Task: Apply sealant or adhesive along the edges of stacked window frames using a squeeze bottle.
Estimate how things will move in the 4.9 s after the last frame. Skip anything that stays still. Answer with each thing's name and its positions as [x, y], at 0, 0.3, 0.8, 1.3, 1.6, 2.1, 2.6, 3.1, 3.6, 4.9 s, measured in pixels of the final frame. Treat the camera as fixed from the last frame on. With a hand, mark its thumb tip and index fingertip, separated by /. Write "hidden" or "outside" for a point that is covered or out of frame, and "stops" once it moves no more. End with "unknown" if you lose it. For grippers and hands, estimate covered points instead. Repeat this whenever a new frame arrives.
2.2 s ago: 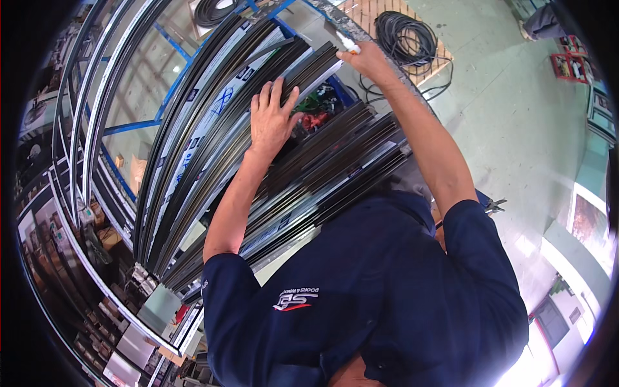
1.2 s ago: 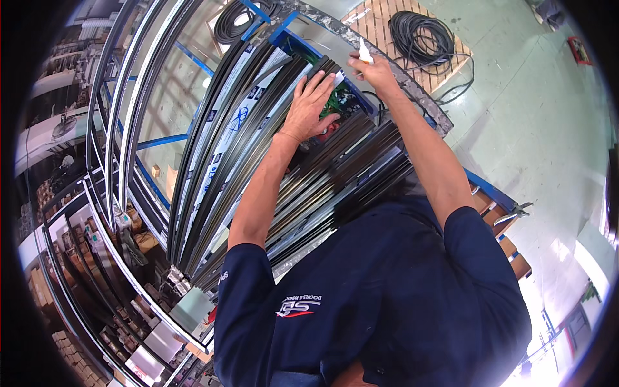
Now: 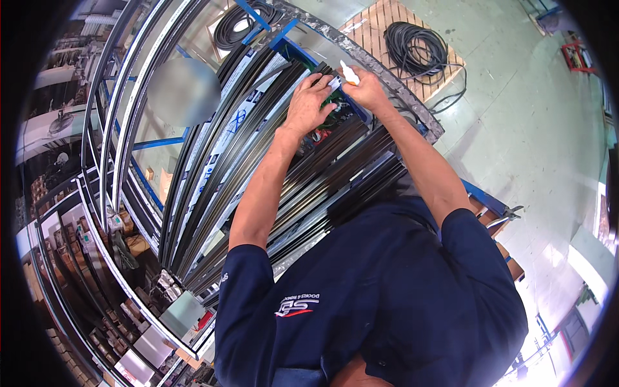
white squeeze bottle: [349, 74] [386, 68] [434, 109] [435, 104] [431, 104] [430, 103] [427, 102] [425, 105] [377, 91] [347, 101]
long dark aluminium frame profile: [251, 162] [248, 162] [238, 159] [235, 153] [236, 150] [240, 156] [241, 161] [243, 161] [245, 167] [248, 171]
left hand: [334, 109]/[332, 89] [333, 107]/[331, 91] [327, 106]/[326, 91] [328, 107]/[323, 93] [327, 107]/[324, 93] [330, 108]/[325, 94] [330, 107]/[325, 96] [326, 109]/[321, 96] [333, 107]/[325, 98] [292, 133]/[283, 127]
right hand: [344, 82]/[342, 67] [374, 77]/[375, 69] [425, 101]/[430, 108] [423, 99]/[430, 106] [420, 100]/[427, 107] [419, 102]/[427, 108] [418, 101]/[425, 110] [414, 104]/[420, 109] [372, 99]/[372, 91] [360, 106]/[364, 98]

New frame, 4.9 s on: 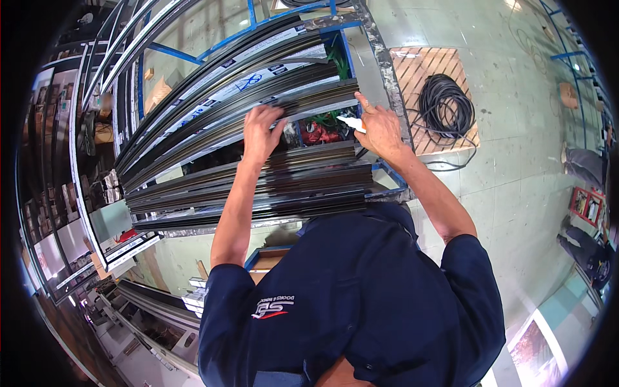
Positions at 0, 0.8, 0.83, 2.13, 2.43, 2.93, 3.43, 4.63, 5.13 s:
white squeeze bottle: [354, 123] [366, 122] [366, 122] [424, 121] [427, 123] [434, 120] [432, 159] stops
left hand: [289, 123]/[284, 114] [326, 93]/[325, 87] [325, 94]/[324, 89] [323, 91]/[322, 87] [324, 94]/[321, 87] [305, 123]/[299, 111] [328, 94]/[328, 86] [309, 80]/[304, 75] [309, 94]/[306, 88]
right hand: [362, 134]/[370, 129] [355, 125]/[364, 124] [355, 125]/[364, 124] [409, 119]/[414, 116] [411, 121]/[415, 115] [418, 121]/[423, 124] [419, 151]/[417, 157] [423, 146]/[416, 154] [420, 147]/[415, 151]

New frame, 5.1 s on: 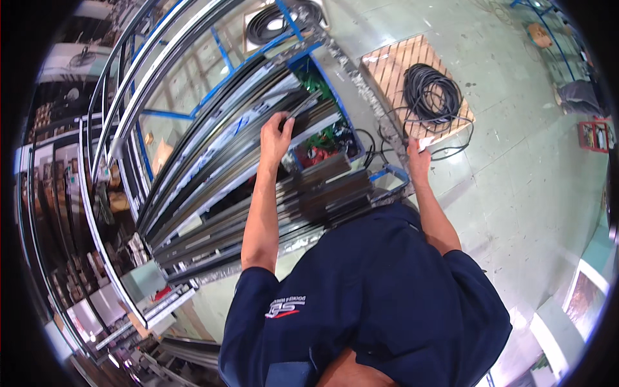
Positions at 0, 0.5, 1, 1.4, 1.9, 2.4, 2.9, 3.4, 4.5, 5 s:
black rubber gasket strip: [293, 112] [272, 152] [269, 151] [270, 153] [267, 156] [263, 157] [260, 160] [263, 157] [253, 163] [251, 162]
left hand: [293, 122]/[289, 117] [308, 148]/[300, 155] [307, 137]/[296, 147] [308, 135]/[299, 146] [304, 138]/[295, 149] [301, 139]/[292, 151] [309, 157]/[301, 152] [311, 151]/[300, 152] [290, 145]/[282, 156] [292, 145]/[282, 153]

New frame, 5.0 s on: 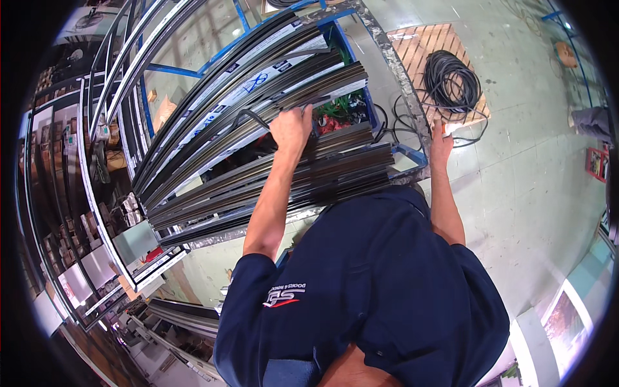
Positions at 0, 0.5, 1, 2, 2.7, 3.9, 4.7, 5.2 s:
white squeeze bottle: [449, 130] [399, 82] [373, 72] [376, 66] [377, 65] [374, 66] [381, 61] [378, 62]
black rubber gasket strip: [264, 123] [324, 67] [315, 53] [317, 53] stops
left hand: [312, 109]/[299, 117] [325, 75]/[324, 67] [314, 64]/[313, 60] [316, 65]/[315, 60] stops
right hand: [437, 120]/[434, 126] [391, 87]/[398, 78] [369, 77]/[382, 76] [370, 69]/[383, 66] [370, 68]/[383, 66] [370, 69]/[384, 69] [377, 65]/[392, 62] [374, 67]/[387, 62]

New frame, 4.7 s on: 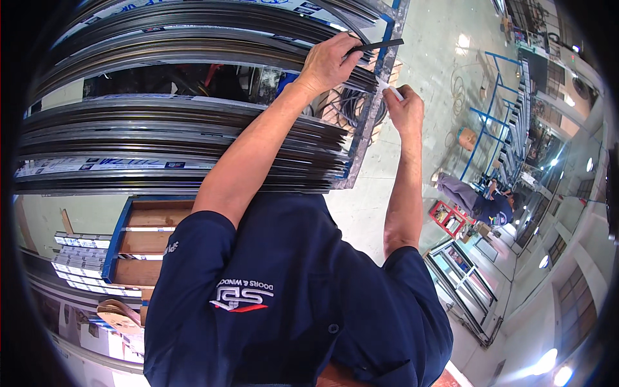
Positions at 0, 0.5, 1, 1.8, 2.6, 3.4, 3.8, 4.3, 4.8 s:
white squeeze bottle: [390, 89] [389, 88] [391, 90] [393, 89] [389, 81] [400, 78] [401, 77] [396, 76] [408, 87]
left hand: [361, 54]/[360, 44] [361, 55]/[360, 45] [361, 55]/[360, 44] [362, 56]/[362, 50] [365, 62]/[360, 59] stops
right hand: [386, 91]/[395, 96] [385, 90]/[392, 92] [386, 90]/[394, 96] [389, 90]/[396, 95] [384, 82]/[391, 86] [394, 80]/[401, 86] [395, 80]/[402, 86] [393, 79]/[399, 82] [403, 88]/[404, 91]

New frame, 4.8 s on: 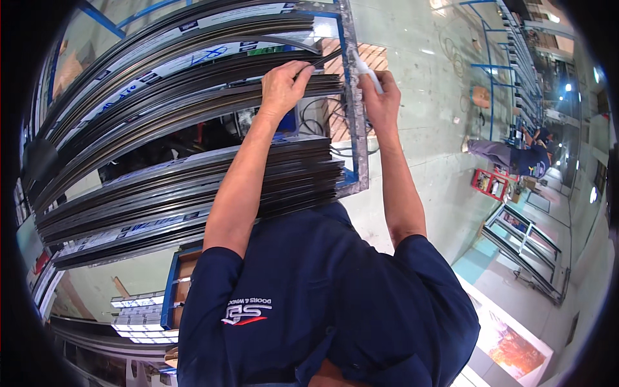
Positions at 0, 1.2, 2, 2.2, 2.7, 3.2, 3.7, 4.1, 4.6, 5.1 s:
white squeeze bottle: [368, 73] [338, 77] [337, 75] [339, 75] [327, 67] [331, 65] [334, 63] [338, 59] [360, 59] [359, 77]
black rubber gasket strip: [324, 59] [313, 63] [304, 60] [301, 53] [298, 54] [299, 55] [300, 54] [302, 54] [303, 55] [309, 73]
left hand: [311, 69]/[309, 66] [303, 70]/[299, 69] [295, 67]/[292, 69] [291, 54]/[292, 70] stops
right hand: [362, 76]/[366, 78] [335, 83]/[347, 81] [336, 81]/[345, 78] [335, 82]/[344, 79] [324, 73]/[335, 75] [327, 71]/[338, 70] [330, 68]/[342, 70] [336, 66]/[346, 66] [356, 64]/[362, 63] [347, 80]/[344, 79]

